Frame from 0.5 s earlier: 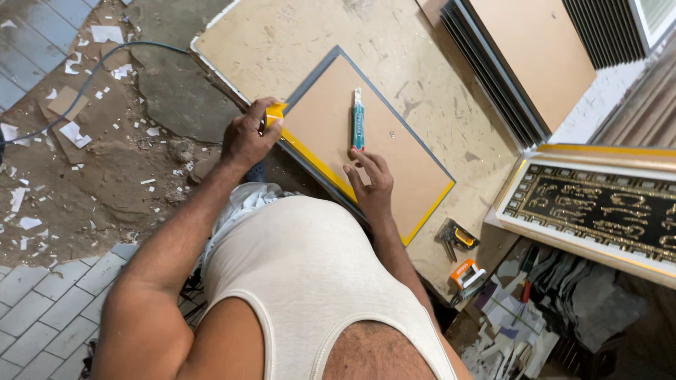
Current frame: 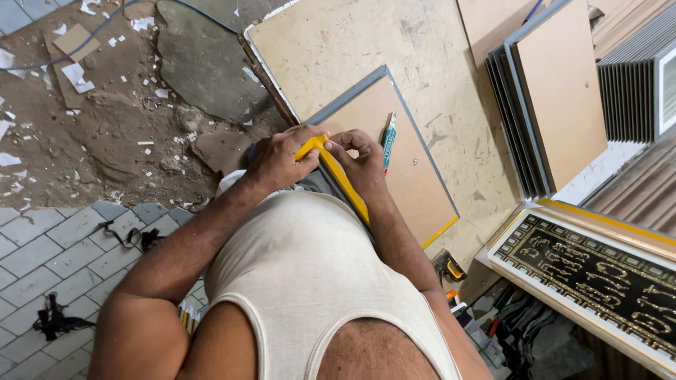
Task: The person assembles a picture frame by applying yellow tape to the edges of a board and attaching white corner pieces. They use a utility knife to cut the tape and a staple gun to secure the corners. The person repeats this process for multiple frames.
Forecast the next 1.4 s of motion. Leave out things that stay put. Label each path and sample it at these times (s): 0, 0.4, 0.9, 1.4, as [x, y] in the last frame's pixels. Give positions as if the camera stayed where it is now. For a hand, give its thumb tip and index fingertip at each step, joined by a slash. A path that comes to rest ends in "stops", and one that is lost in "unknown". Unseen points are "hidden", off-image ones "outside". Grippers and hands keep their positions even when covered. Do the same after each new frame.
yellow tape roll: [308, 148] [305, 149] [305, 133] [306, 133]
left hand: [317, 148]/[323, 129] [318, 155]/[309, 130] [317, 134]/[304, 125] [317, 133]/[308, 133]
right hand: [327, 145]/[331, 141] [389, 98]/[393, 102] [394, 60]/[398, 63] [393, 64]/[398, 63]

